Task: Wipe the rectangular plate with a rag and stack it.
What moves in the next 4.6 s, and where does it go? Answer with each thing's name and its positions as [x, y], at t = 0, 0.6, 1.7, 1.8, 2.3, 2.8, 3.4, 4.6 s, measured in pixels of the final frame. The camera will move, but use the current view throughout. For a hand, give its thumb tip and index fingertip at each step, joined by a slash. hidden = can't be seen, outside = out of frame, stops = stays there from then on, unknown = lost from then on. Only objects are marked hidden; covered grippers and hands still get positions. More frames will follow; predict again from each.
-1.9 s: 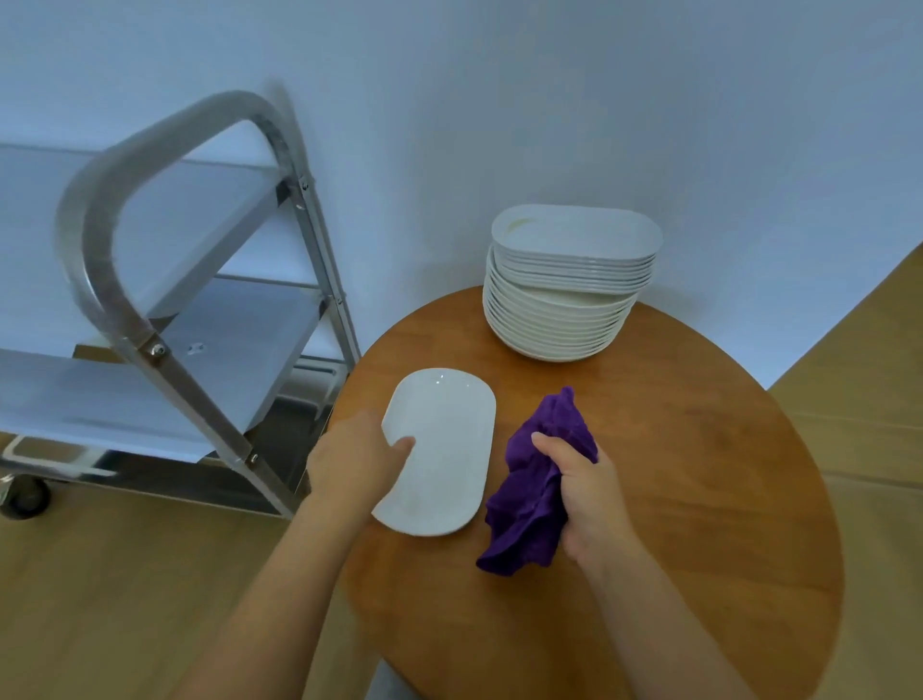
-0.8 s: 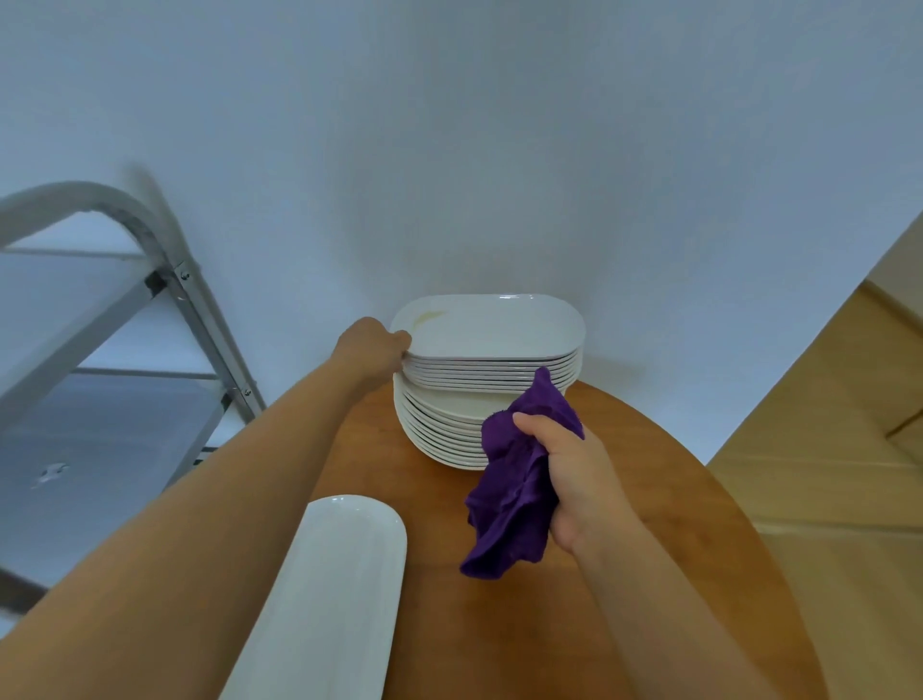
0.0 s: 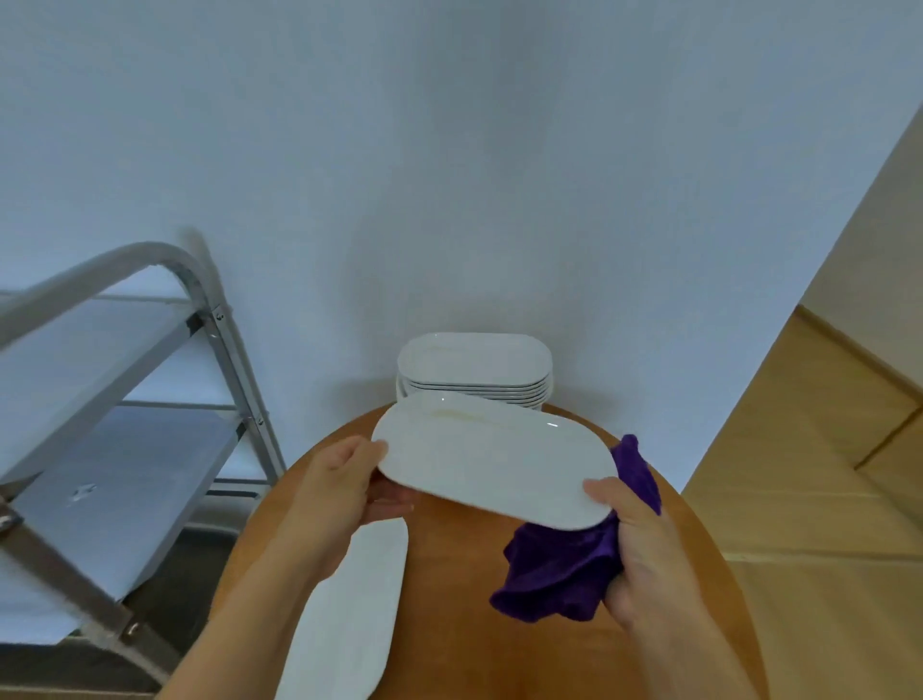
purple rag: [570, 560] outside [542, 638] [525, 630] outside outside outside outside
white rectangular plate: [495, 459] [456, 678] outside outside outside outside outside outside
left hand: [378, 436]/[397, 452] [392, 611]/[374, 568] [406, 680]/[444, 670] [402, 681]/[438, 668] [349, 648]/[399, 603] [349, 624]/[384, 645] outside/[373, 631] outside/[400, 685]
right hand: [570, 481]/[588, 461] [683, 662]/[693, 645] [511, 614]/[521, 528] [499, 581]/[519, 498] [367, 679]/[353, 587] outside outside/[564, 699] [480, 616]/[493, 691]

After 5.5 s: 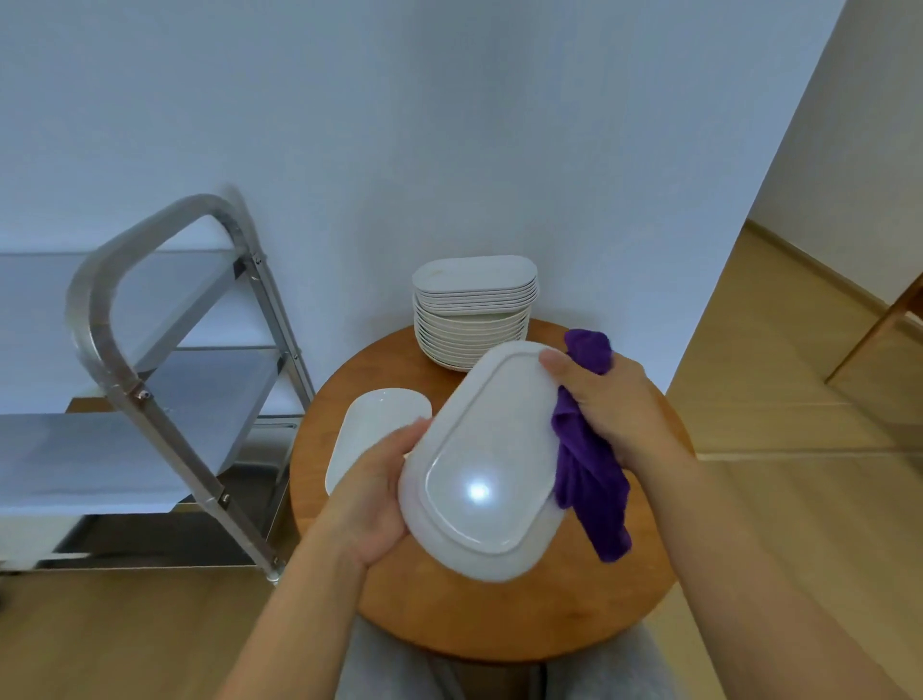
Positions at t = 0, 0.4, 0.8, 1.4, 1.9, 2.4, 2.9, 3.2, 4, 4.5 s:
purple rag: [588, 455] [517, 473] [564, 419] [491, 467] [541, 514] [526, 464] [472, 474] [526, 489] [490, 471] [485, 476]
white rectangular plate: [490, 459] [487, 405] [505, 418] [466, 416] [473, 454] [483, 436] [453, 421] [424, 444] [368, 438] [380, 444]
left hand: [436, 427]/[464, 421] [451, 411]/[452, 394] [482, 419]/[486, 397] [438, 412]/[431, 412] [387, 424]/[356, 410] [398, 406]/[411, 405] [358, 408]/[387, 413] [338, 426]/[357, 427] [337, 473]/[341, 469] [363, 482]/[309, 475]
right hand: [545, 346]/[558, 367] [518, 371]/[554, 357] [480, 366]/[495, 315] [466, 527]/[451, 445] [544, 395]/[548, 390] [524, 400]/[578, 367] [405, 478]/[375, 452] [508, 421]/[513, 459] [496, 400]/[486, 429] [494, 399]/[492, 423]

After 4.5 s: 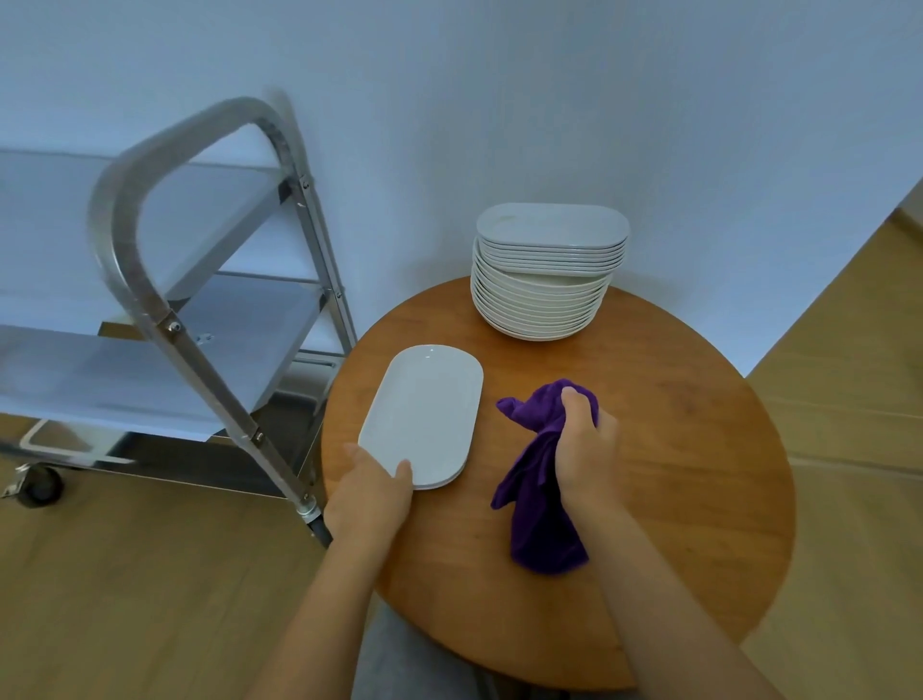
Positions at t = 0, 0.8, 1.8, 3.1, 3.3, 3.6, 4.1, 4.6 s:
purple rag: [542, 479] [571, 339] [619, 378] [608, 481] [576, 482] [545, 478] [593, 494] [571, 489]
white rectangular plate: [552, 225] [552, 225] [550, 289] [558, 537] [550, 519] [544, 476] [530, 482] [516, 446]
left hand: [399, 453]/[342, 436] [476, 218]/[465, 248] [454, 270]/[460, 295] [488, 475]/[506, 457] [489, 471]/[509, 451] [433, 462]/[479, 445] [435, 431]/[475, 430] [439, 475]/[436, 460]
right hand: [564, 388]/[560, 420] [577, 258]/[578, 263] [628, 312]/[640, 297] [559, 466]/[590, 426] [511, 477]/[533, 418] [466, 539]/[438, 455] [577, 551]/[567, 527] [542, 542]/[552, 516]

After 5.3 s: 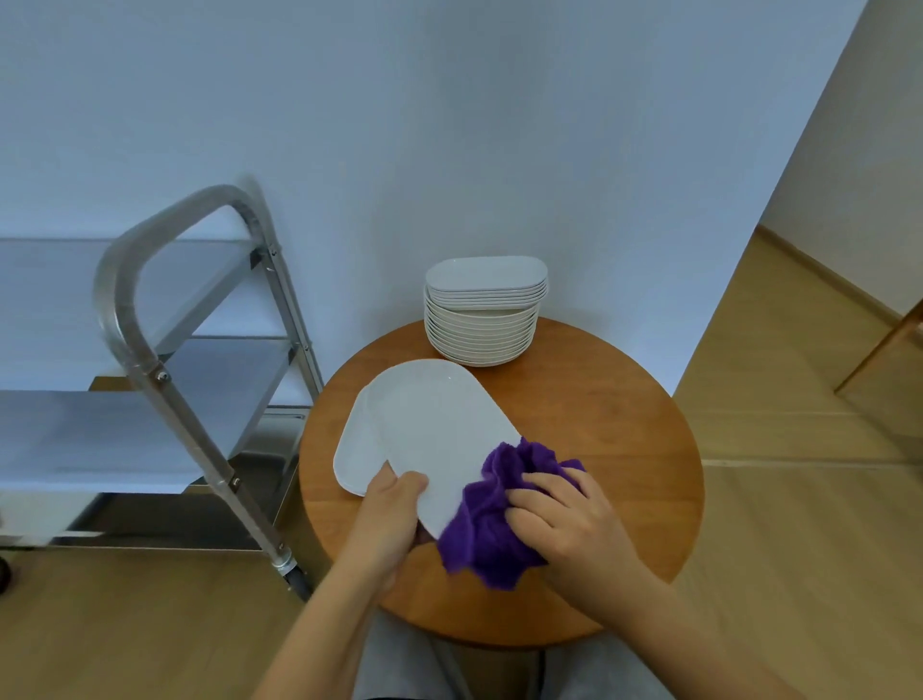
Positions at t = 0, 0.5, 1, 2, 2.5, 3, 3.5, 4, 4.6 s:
purple rag: [498, 512] [533, 533] [554, 516] [464, 448] [568, 472] [481, 480] [537, 460] [436, 484] [502, 491]
white rectangular plate: [447, 450] [468, 478] [478, 454] [492, 434] [485, 459] [451, 453] [480, 484] [444, 447] [386, 429]
left hand: [428, 467]/[432, 451] [403, 434]/[450, 490] [394, 446]/[428, 430] [396, 420]/[442, 421] [395, 430]/[433, 415] [447, 423]/[475, 444] [449, 475]/[470, 459] [403, 442]/[420, 440] [357, 426]/[354, 432]
right hand: [506, 528]/[505, 524] [509, 538]/[508, 506] [554, 435]/[545, 436] [425, 485]/[424, 452] [538, 420]/[545, 399] [480, 513]/[483, 489] [517, 396]/[528, 385] [417, 508]/[413, 488] [487, 431]/[493, 458]

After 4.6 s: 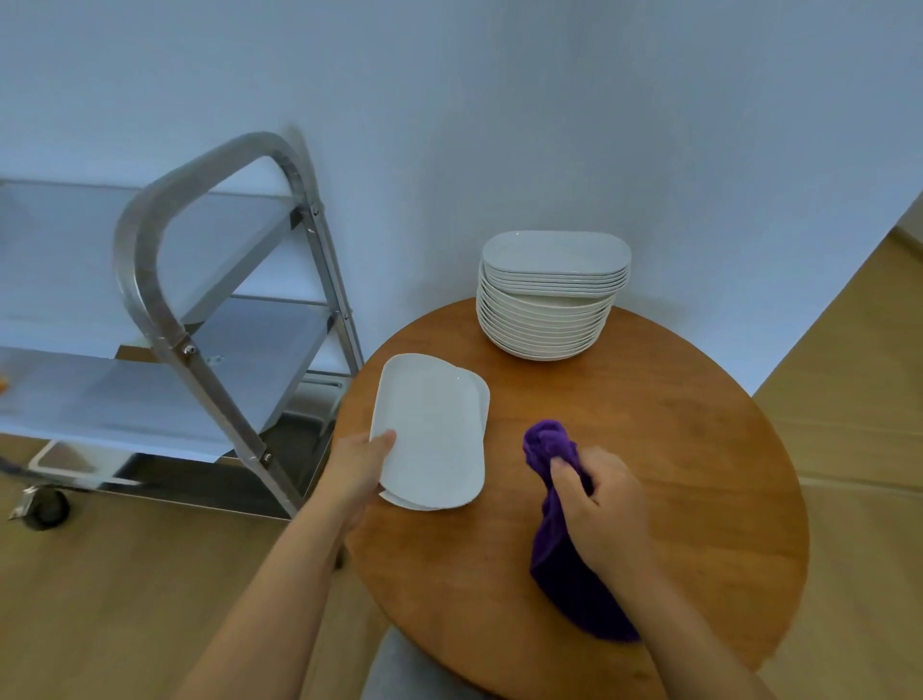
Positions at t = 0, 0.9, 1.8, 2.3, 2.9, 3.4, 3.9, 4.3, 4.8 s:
purple rag: [565, 534] [550, 441] [590, 380] [629, 394] [689, 561] [622, 501] [573, 555] [626, 554] [648, 658]
white rectangular plate: [557, 251] [557, 251] [559, 248] [574, 306] [555, 506] [576, 535] [563, 499] [563, 537] [631, 428]
left hand: [396, 426]/[392, 429] [468, 332]/[466, 333] [486, 252]/[488, 270] [480, 301]/[489, 321] [458, 445]/[480, 457] [469, 463]/[514, 481] [463, 457]/[488, 489] [489, 439]/[495, 454] [495, 433]/[505, 444]
right hand: [552, 456]/[556, 490] [531, 361]/[530, 385] [592, 313]/[593, 344] [643, 313]/[642, 327] [723, 440]/[709, 463] [553, 467]/[557, 429] [477, 606]/[479, 585] [609, 580]/[594, 565] [596, 515]/[632, 498]

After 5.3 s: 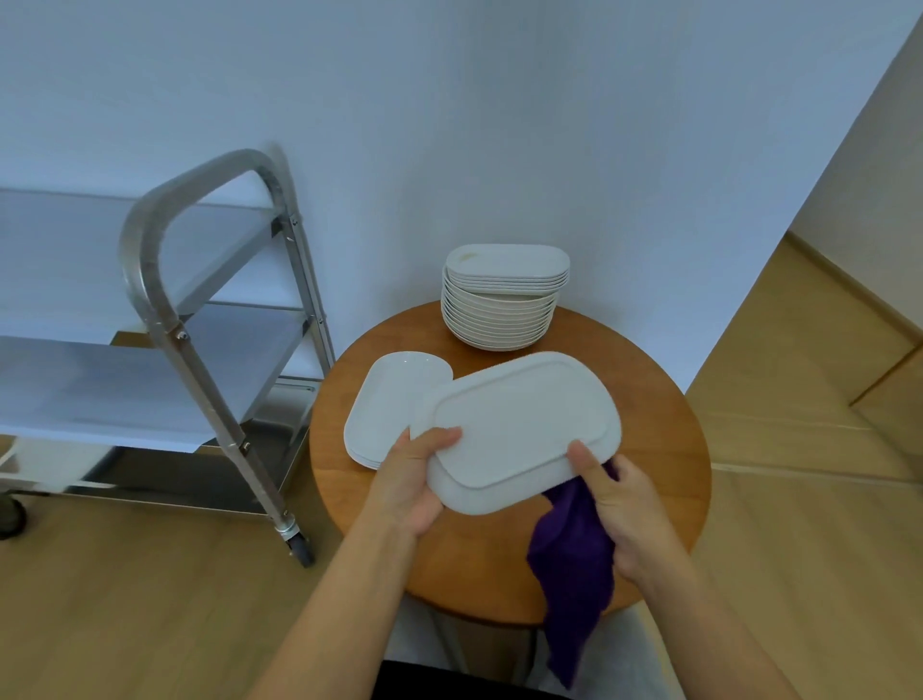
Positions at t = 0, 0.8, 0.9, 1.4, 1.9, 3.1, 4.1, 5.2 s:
purple rag: [573, 563] [528, 488] [533, 473] [598, 447] [565, 456] [566, 442] [540, 442] [476, 432]
white rectangular plate: [516, 432] [511, 469] [511, 462] [497, 420] [503, 398] [514, 432] [466, 368] [394, 409]
left hand: [470, 434]/[465, 400] [480, 466]/[503, 421] [478, 467]/[498, 423] [438, 430]/[459, 370] [452, 425]/[451, 361] [488, 397]/[511, 391] [460, 393]/[467, 400] [347, 445]/[358, 456]
right hand: [564, 439]/[564, 438] [474, 472]/[472, 364] [490, 465]/[488, 378] [575, 427]/[572, 358] [572, 405]/[593, 380] [542, 378]/[570, 332] [535, 394]/[551, 389] [472, 379]/[489, 377]

